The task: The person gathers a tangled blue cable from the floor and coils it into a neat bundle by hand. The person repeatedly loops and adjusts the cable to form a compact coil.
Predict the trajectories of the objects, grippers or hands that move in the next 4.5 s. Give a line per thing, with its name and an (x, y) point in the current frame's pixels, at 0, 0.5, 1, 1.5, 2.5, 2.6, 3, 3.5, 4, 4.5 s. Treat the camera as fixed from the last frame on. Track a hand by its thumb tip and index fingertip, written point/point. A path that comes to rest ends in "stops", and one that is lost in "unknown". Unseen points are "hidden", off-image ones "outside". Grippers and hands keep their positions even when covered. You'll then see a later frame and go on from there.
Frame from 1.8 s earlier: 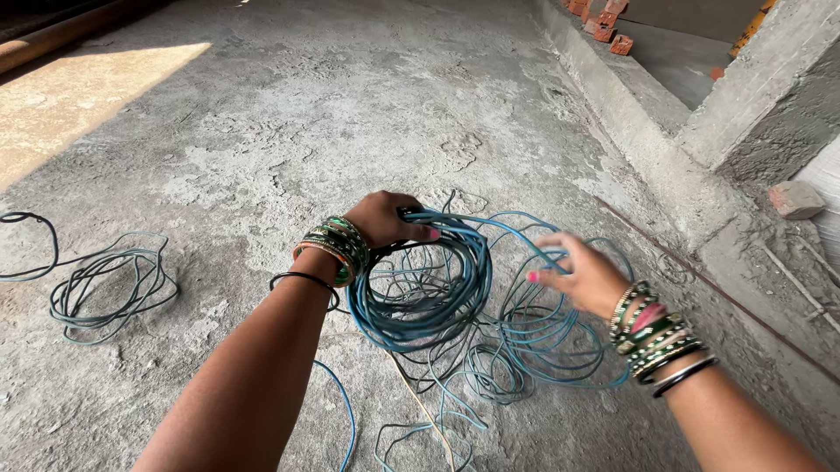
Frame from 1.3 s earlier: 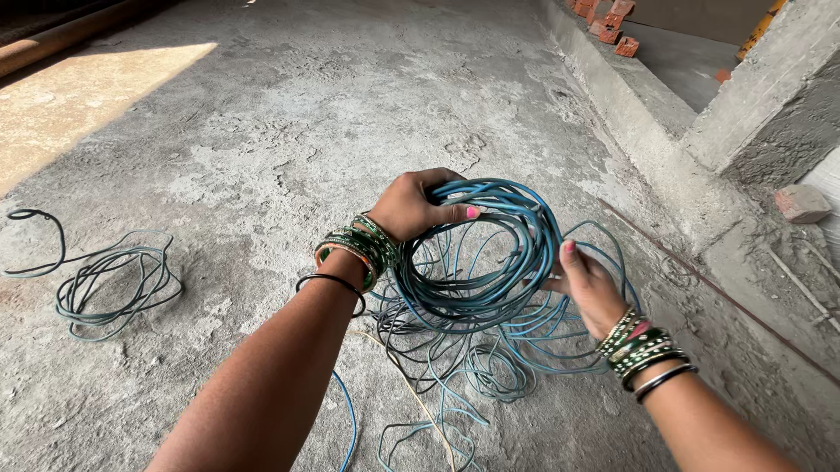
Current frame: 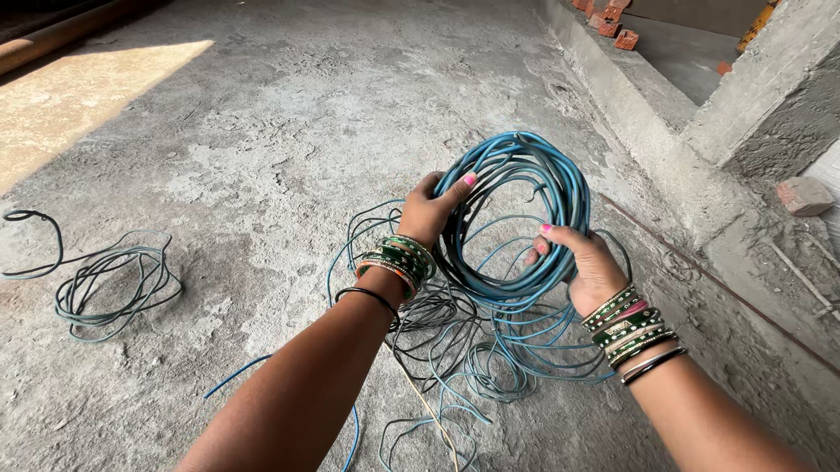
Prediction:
blue cable coil: (512, 216) (511, 311) (483, 268) (516, 231) (526, 286) (526, 288) (510, 247) (537, 192) (528, 204) (530, 273)
left hand: (475, 179)/(456, 180) (537, 299)/(523, 255) (512, 241)/(476, 218) (517, 175)/(489, 184) (524, 300)/(543, 221) (519, 288)/(529, 232) (495, 227)/(513, 186) (504, 173)/(496, 123) (482, 182)/(466, 153) (508, 281)/(544, 208)
right hand: (550, 229)/(546, 237) (515, 306)/(527, 281) (551, 293)/(554, 247) (566, 263)/(563, 216) (539, 277)/(555, 233) (531, 280)/(545, 231) (550, 283)/(562, 229) (634, 198)/(597, 185) (552, 228)/(556, 213) (545, 275)/(556, 249)

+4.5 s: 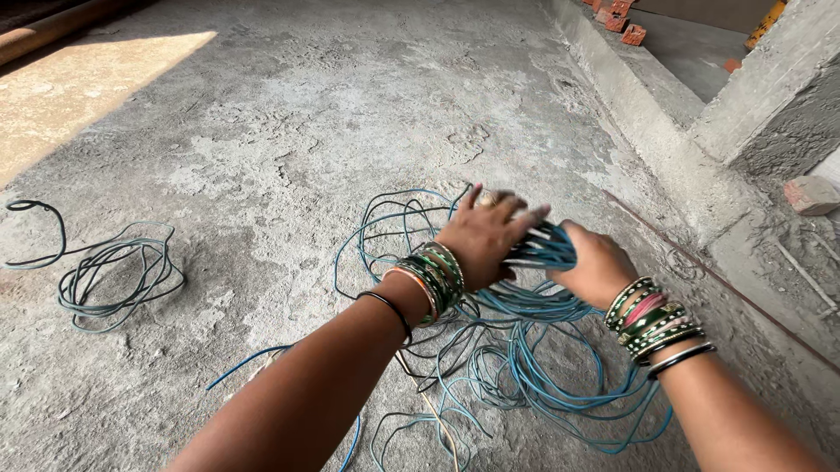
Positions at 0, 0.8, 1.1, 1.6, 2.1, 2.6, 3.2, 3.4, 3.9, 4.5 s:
blue cable coil: (535, 269) (532, 206) (525, 211) (522, 213) (532, 195) (482, 161) (526, 159) (525, 171) (531, 243) (491, 288)
left hand: (514, 277)/(552, 203) (491, 192)/(509, 150) (489, 186)/(498, 153) (483, 186)/(503, 155) (485, 178)/(475, 143) (430, 154)/(414, 114) (480, 181)/(454, 163) (480, 201)/(458, 187) (496, 251)/(458, 181) (496, 254)/(502, 234)
right hand: (550, 272)/(562, 245) (613, 209)/(589, 205) (602, 207)/(597, 219) (575, 243)/(585, 237) (548, 256)/(511, 253) (566, 237)/(534, 258) (559, 219)/(533, 203) (553, 225)/(537, 223) (564, 248)/(565, 254) (505, 285)/(516, 249)

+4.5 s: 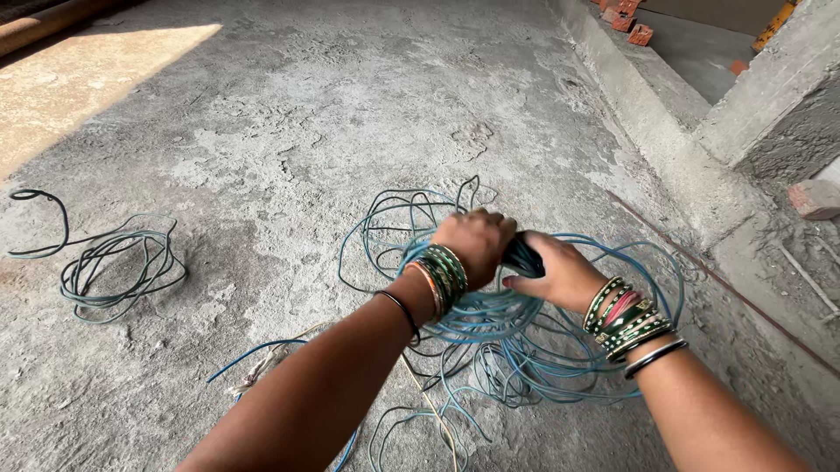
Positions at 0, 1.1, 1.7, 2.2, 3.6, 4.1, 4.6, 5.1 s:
blue cable coil: (492, 286) (518, 193) (523, 220) (535, 255) (456, 248) (333, 176) (446, 209) (507, 224)
left hand: (498, 253)/(504, 232) (466, 176)/(452, 167) (478, 220)/(458, 215) (498, 251)/(470, 171) (446, 228)/(437, 206) (306, 161)/(290, 157) (428, 178)/(407, 168) (485, 209)/(481, 178)
right hand: (506, 283)/(517, 248) (583, 237)/(569, 190) (562, 240)/(561, 214) (559, 259)/(579, 240) (583, 307)/(590, 235) (763, 296)/(772, 269) (616, 254)/(683, 226) (592, 195)/(602, 196)

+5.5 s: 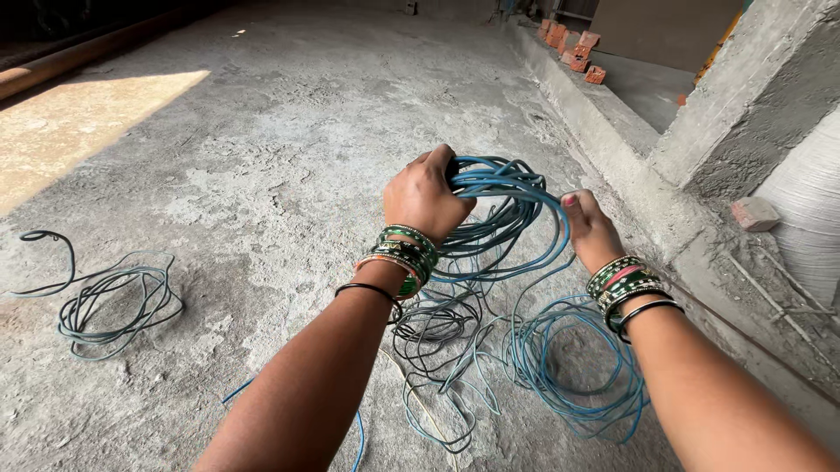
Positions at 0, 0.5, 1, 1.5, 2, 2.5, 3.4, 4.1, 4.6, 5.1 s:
blue cable coil: (496, 216) (519, 235) (505, 251) (509, 279) (490, 278) (491, 249) (500, 252) (497, 272) (495, 276) (523, 231)
left hand: (466, 195)/(450, 172) (499, 208)/(481, 184) (480, 233)/(462, 213) (516, 285)/(528, 196) (499, 270)/(511, 204) (507, 233)/(504, 187) (515, 216)/(501, 192) (478, 258)/(465, 195) (485, 263)/(487, 237) (497, 213)/(497, 188)
right hand: (566, 195)/(559, 209) (539, 242)/(544, 230) (531, 253)/(533, 234) (509, 269)/(525, 244) (505, 285)/(509, 237) (509, 260)/(536, 235) (524, 256)/(530, 237) (515, 263)/(532, 251) (497, 287)/(511, 245) (531, 266)/(529, 240)

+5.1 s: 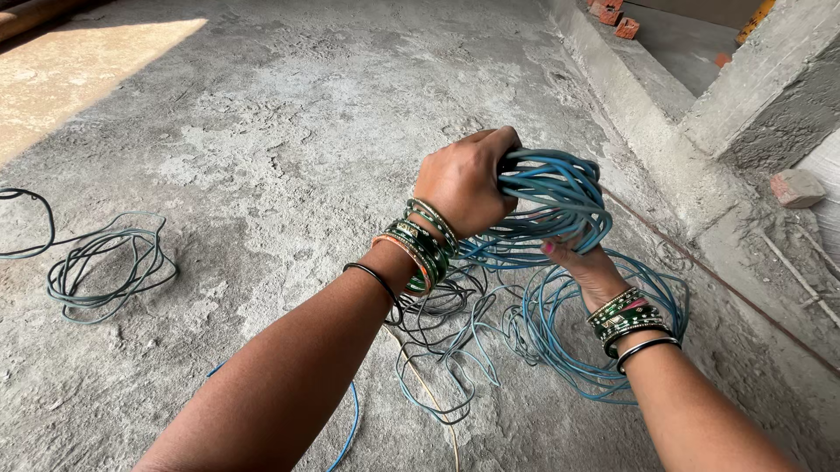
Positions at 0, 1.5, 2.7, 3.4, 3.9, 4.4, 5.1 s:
blue cable coil: (538, 210) (452, 243) (513, 197) (514, 217) (519, 270) (522, 210) (546, 192)
left hand: (510, 188)/(513, 159) (439, 190)/(448, 171) (466, 162)/(443, 134) (466, 191)/(436, 167) (510, 252)/(529, 204) (502, 182)/(508, 146) (515, 173)/(502, 127)
right hand: (543, 248)/(542, 219) (525, 285)/(540, 240) (583, 214)/(553, 188) (571, 214)/(564, 190) (519, 252)/(537, 211) (588, 250)/(571, 213) (568, 224)/(570, 192)

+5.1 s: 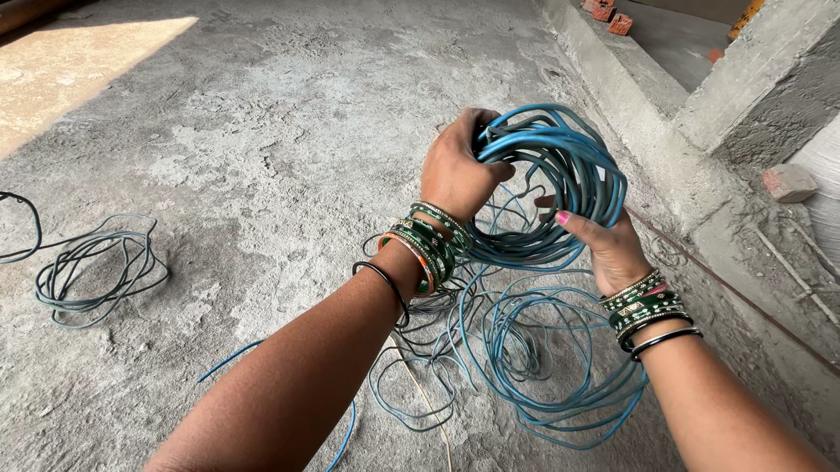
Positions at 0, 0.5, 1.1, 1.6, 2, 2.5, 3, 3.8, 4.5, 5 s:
blue cable coil: (541, 190) (534, 207) (516, 233) (562, 212) (567, 191) (533, 241) (525, 204) (536, 204) (515, 251) (461, 221)
left hand: (510, 171)/(496, 125) (500, 191)/(480, 145) (508, 233)/(515, 210) (533, 200)/(534, 173) (540, 201)/(525, 157) (514, 269)/(536, 175) (495, 178)/(498, 156) (481, 195)/(466, 164) (516, 237)/(520, 206) (449, 190)/(442, 165)
right hand: (563, 222)/(565, 190) (553, 226)/(561, 198) (520, 251)/(536, 210) (559, 244)/(575, 198) (584, 214)/(595, 190) (551, 246)/(581, 214) (526, 230)/(568, 175) (568, 224)/(574, 212) (523, 259)/(540, 207) (527, 235)/(552, 230)

